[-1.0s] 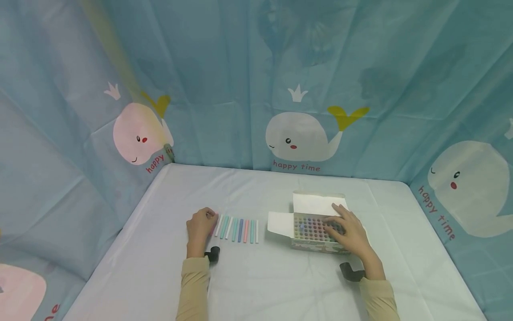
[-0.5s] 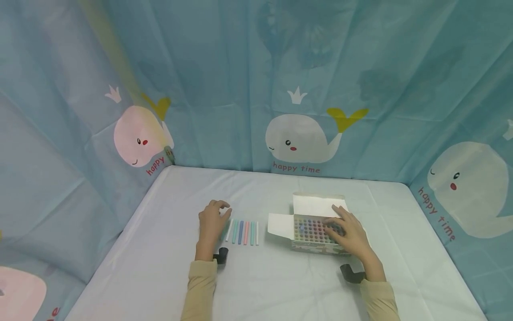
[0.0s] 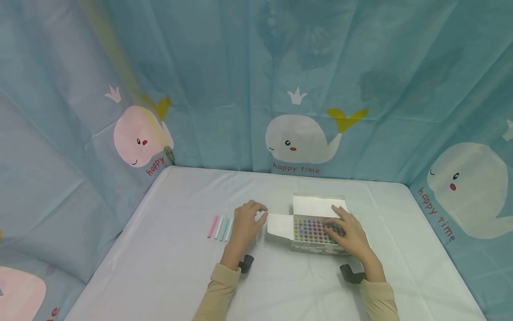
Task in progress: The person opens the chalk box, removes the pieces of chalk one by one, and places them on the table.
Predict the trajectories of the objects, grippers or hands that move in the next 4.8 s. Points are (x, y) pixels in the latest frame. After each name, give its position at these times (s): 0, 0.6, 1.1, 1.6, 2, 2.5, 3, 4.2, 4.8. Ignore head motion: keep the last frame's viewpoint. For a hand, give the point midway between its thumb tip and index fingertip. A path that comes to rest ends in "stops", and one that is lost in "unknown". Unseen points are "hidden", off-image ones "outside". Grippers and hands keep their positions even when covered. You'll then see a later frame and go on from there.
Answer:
blue chalk stick: hidden hidden hidden hidden hidden hidden (302, 225) (261, 215) (227, 214)
left hand: (262, 214) (294, 230) (298, 231) (299, 230) (300, 228) (300, 227) (300, 224) (259, 203) (225, 205)

